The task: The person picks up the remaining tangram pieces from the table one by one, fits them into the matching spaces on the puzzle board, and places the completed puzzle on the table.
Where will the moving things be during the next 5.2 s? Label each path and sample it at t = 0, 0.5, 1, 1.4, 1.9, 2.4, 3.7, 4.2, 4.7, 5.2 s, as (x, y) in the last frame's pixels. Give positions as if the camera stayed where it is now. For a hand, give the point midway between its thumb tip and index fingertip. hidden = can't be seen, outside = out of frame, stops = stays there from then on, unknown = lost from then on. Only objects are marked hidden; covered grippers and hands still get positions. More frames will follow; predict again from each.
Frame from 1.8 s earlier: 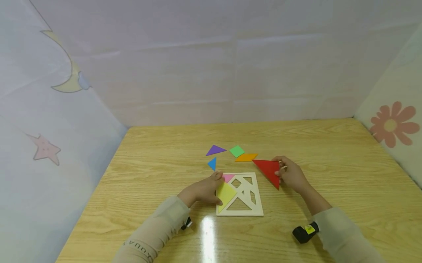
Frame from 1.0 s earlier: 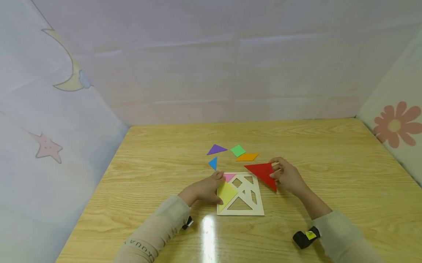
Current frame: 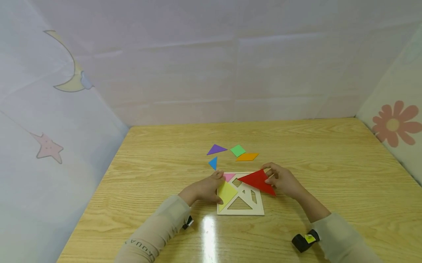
large red triangle piece: (258, 181) (257, 186) (254, 190) (253, 193) (252, 195) (250, 196) (247, 200) (245, 201) (244, 202) (242, 203)
right hand: (268, 176) (265, 180) (262, 184) (262, 186) (260, 188) (258, 189) (253, 193) (251, 195) (249, 196) (247, 197)

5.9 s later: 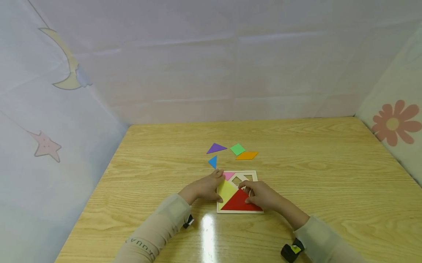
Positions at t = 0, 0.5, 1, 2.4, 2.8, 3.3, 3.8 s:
right hand: (246, 196) (245, 196) (244, 197) (243, 199) (243, 198) (246, 192) (248, 186)

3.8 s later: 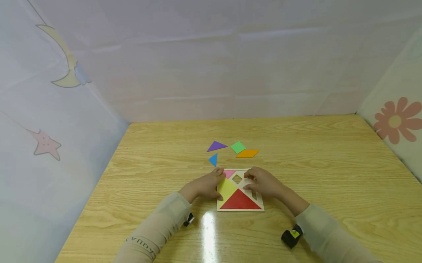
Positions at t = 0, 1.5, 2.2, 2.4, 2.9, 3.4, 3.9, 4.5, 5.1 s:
right hand: (249, 184) (253, 169) (255, 163) (253, 161) (250, 159) stops

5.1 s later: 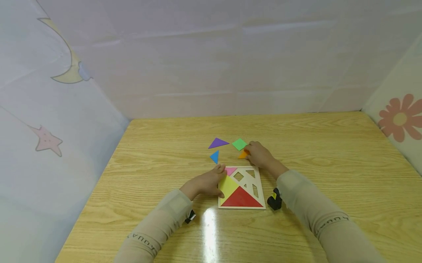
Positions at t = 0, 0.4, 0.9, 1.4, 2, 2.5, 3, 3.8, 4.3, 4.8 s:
orange parallelogram piece: (247, 153) (247, 155) (247, 156) (248, 157) (249, 158) (250, 158) (251, 158) (253, 159) stops

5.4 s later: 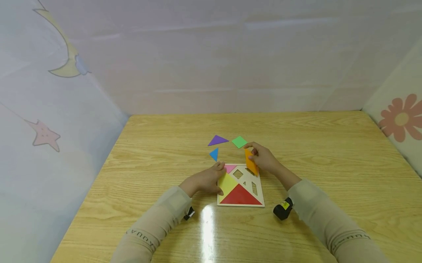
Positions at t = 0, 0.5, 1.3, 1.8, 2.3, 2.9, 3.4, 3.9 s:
orange parallelogram piece: (252, 162) (251, 165) (251, 169) (251, 171) (252, 174) (252, 175) (252, 177) (251, 179)
right hand: (251, 153) (251, 155) (251, 159) (250, 162) (252, 165) (251, 167) stops

